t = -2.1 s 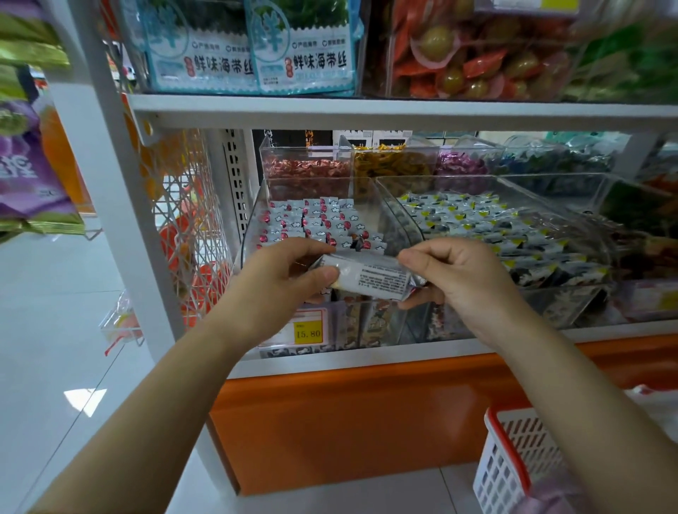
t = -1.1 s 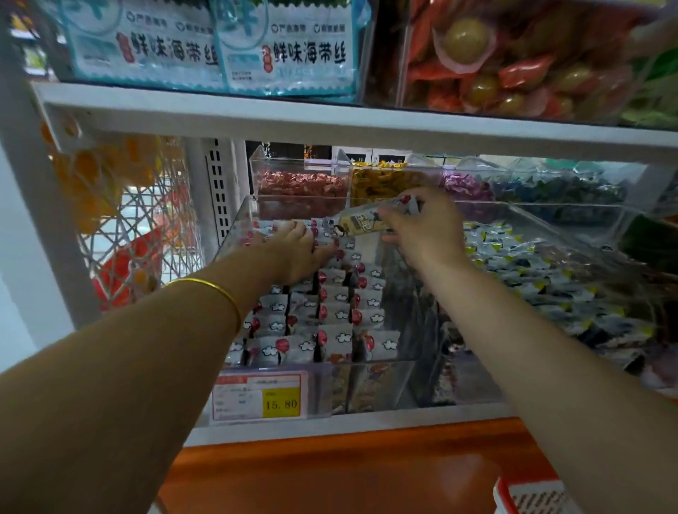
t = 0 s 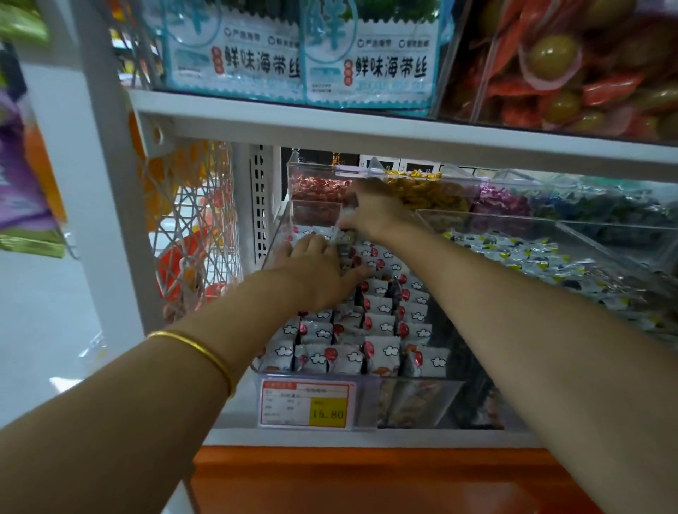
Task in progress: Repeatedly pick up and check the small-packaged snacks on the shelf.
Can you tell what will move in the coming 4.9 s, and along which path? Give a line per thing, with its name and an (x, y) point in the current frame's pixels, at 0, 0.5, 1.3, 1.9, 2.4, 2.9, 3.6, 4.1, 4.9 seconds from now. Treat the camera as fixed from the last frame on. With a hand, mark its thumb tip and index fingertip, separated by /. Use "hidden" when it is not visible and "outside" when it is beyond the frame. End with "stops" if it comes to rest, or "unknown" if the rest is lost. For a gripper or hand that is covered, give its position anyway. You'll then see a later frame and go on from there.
small white cartoon snack packet: hidden hidden (395, 263) (405, 313) (398, 315) (386, 303) (403, 332) (411, 365) (395, 362)
left hand: (367, 268)/(335, 242) (362, 272)/(331, 240) (341, 260)/(344, 267) (340, 297)/(349, 316) (353, 320)/(344, 293) (310, 299)/(316, 310) (358, 322)/(367, 283) (388, 340)/(362, 341) (364, 351)/(371, 334)
right hand: (338, 214)/(344, 205) (341, 218)/(340, 216) (445, 242)/(442, 246) (459, 329)/(459, 309) (454, 321)/(451, 312) (450, 319)/(443, 305) (440, 321)/(430, 305) (427, 319)/(426, 333) (420, 337)/(414, 349)

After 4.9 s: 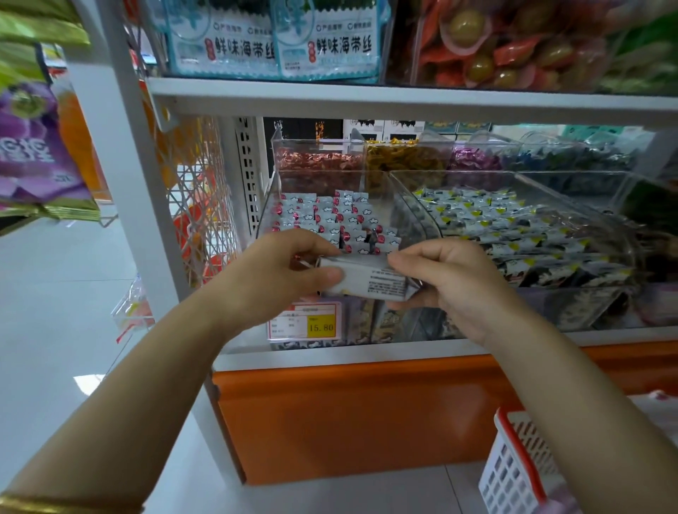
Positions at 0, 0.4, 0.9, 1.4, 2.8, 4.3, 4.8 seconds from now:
small white cartoon snack packet: (367, 278) (376, 279) (361, 233) (377, 179) (339, 194) hidden hidden
small white cartoon snack packet: (360, 319) (360, 319) (360, 319) (360, 319) (360, 319) (375, 235) (369, 235)
left hand: (342, 270)/(347, 258) (336, 267)/(352, 251) (328, 203)/(327, 242) (340, 197)/(322, 202) (343, 217)/(322, 201) (325, 225)/(344, 245) (311, 235)/(317, 239)
right hand: (386, 260)/(381, 268) (404, 265)/(392, 270) (382, 227)/(391, 201) (384, 169)/(391, 164) (338, 175)/(329, 167) (424, 230)/(420, 226) (422, 240)/(419, 234)

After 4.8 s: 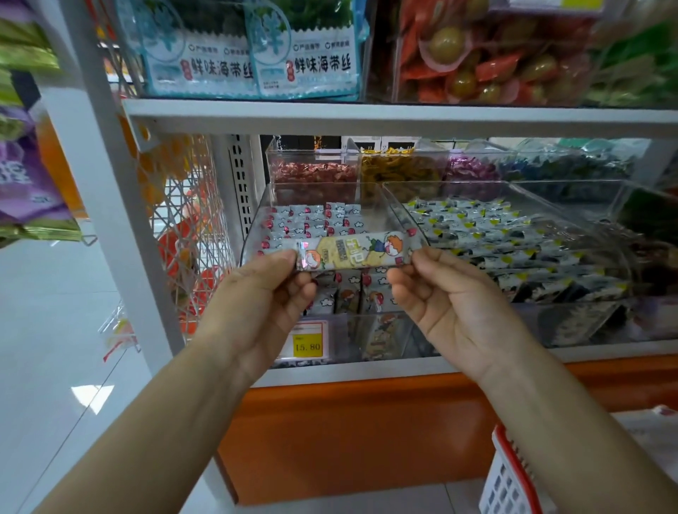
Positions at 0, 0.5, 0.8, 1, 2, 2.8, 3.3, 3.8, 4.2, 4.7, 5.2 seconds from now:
small white cartoon snack packet: (355, 252) (368, 253) (363, 270) (365, 273) (357, 288) (364, 302) (371, 290) (384, 272) (353, 300) (340, 322) (340, 322)
left hand: (295, 253)/(300, 258) (314, 256)/(331, 247) (324, 260)/(334, 241) (333, 271)/(338, 248) (323, 256)/(332, 272) (332, 276)/(339, 289) (348, 299)/(351, 269) (343, 306)/(334, 260) (338, 336)/(324, 263) (343, 326)/(323, 249) (344, 312)/(324, 238)
right hand: (408, 257)/(404, 252) (414, 253)/(406, 240) (398, 259)/(396, 241) (399, 258)/(390, 249) (391, 260)/(383, 275) (395, 270)/(387, 280) (412, 259)/(400, 273) (407, 248)/(407, 215) (337, 284)/(347, 259) (351, 249)/(340, 244) (343, 250)/(354, 253)

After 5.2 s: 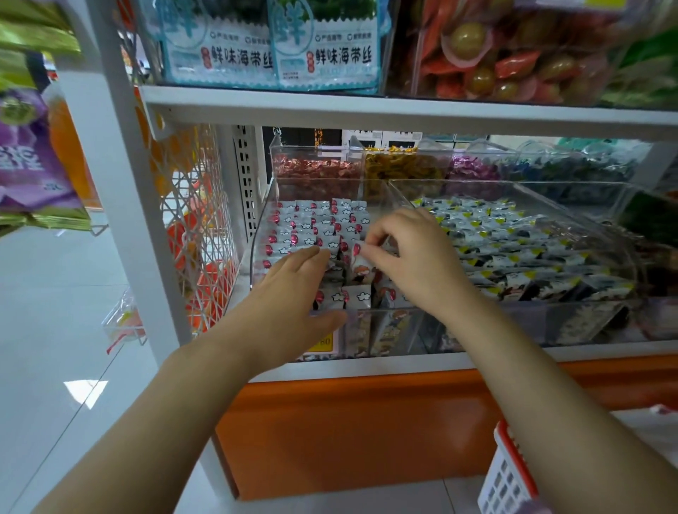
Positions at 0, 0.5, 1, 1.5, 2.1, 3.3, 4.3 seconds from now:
small white cartoon snack packet: (360, 265) (389, 240) (351, 239) (370, 255) (378, 277) (374, 290) (384, 247)
left hand: (356, 307)/(335, 233) (335, 246)/(330, 215) (285, 227)/(306, 257) (308, 254)/(337, 235) (358, 268)/(351, 256) (344, 280)/(351, 264) (355, 274)/(352, 270)
right hand: (354, 245)/(366, 248) (443, 209)/(437, 215) (402, 261)/(397, 240) (409, 250)/(404, 239) (401, 248)/(399, 259) (399, 268)/(392, 281) (376, 226)/(392, 206)

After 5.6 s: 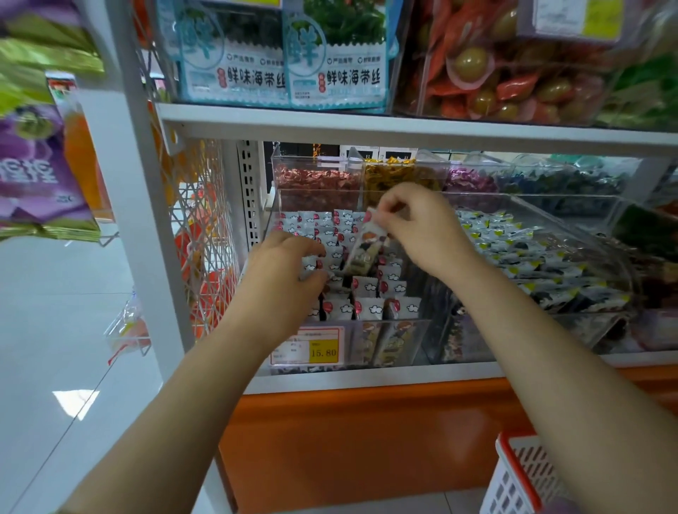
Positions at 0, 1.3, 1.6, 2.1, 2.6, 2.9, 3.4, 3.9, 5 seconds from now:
small white cartoon snack packet: (366, 247) (382, 263) (380, 262) (382, 276) (380, 293) (385, 290) (376, 255) (432, 245) hidden
left hand: (322, 259)/(324, 236) (338, 268)/(346, 266) (333, 258)/(353, 237) (354, 269)/(359, 244) (364, 273)/(348, 291) (367, 276)/(365, 279) (345, 237)/(359, 249) (380, 280)/(372, 260) (359, 295)/(362, 277)
right hand: (370, 212)/(372, 216) (435, 241)/(421, 254) (414, 262)/(405, 239) (404, 262)/(404, 264) (398, 263)/(398, 276) (401, 261)/(400, 277) (394, 266)/(395, 229) (454, 237)/(459, 229) (356, 266)/(350, 268)

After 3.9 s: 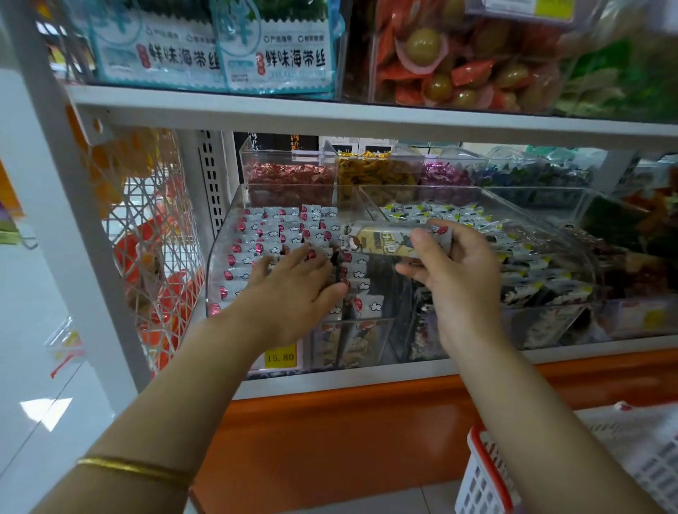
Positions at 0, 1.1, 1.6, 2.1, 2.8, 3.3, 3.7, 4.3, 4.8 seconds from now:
small white cartoon snack packet: hidden hidden hidden hidden (330, 246) (330, 249) (332, 250) (329, 275) (331, 292)
left hand: (342, 278)/(337, 257) (317, 295)/(324, 275) (292, 274)/(302, 262) (289, 269)/(297, 252) (272, 232)/(290, 245) (275, 250)/(277, 247) (289, 268)/(283, 256) (295, 294)/(303, 244) (308, 270)/(316, 279)
right hand: (416, 231)/(422, 222) (319, 264)/(315, 266) (318, 257)/(322, 258) (316, 253)/(322, 256) (380, 246)/(374, 247) (382, 264)/(386, 252) (384, 264)/(380, 244) (361, 262)/(354, 247) (353, 258)/(347, 268)

